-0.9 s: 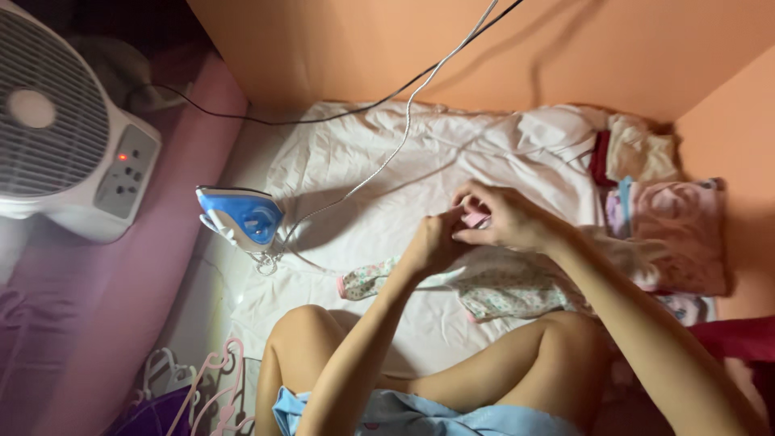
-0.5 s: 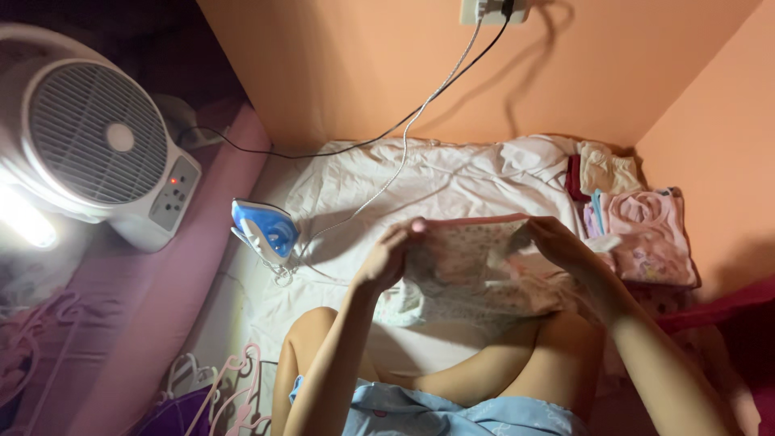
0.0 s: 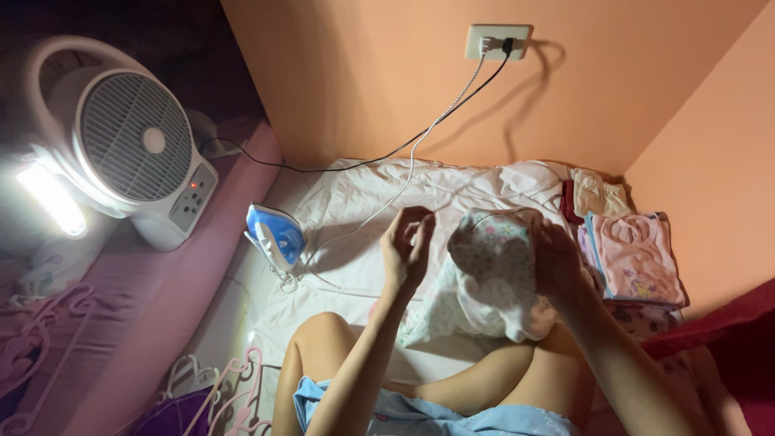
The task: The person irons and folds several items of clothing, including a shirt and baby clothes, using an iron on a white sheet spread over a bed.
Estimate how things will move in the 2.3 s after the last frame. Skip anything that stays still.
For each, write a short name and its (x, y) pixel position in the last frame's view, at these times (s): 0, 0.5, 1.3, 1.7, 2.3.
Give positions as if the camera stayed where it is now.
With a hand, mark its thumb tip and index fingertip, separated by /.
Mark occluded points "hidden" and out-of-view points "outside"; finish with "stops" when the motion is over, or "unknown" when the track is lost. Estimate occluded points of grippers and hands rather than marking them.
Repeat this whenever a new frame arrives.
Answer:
floral baby garment with pink trim: (490, 276) (488, 263) (508, 248) (494, 248) (548, 216)
left hand: (431, 216)/(430, 213) (453, 204)/(451, 200) (500, 108)/(509, 99) (508, 106)/(512, 98) (466, 162)/(445, 127)
right hand: (550, 221)/(529, 224) (541, 180)/(539, 180) (516, 232)/(534, 225) (501, 221)/(522, 213) (586, 177)/(597, 174)

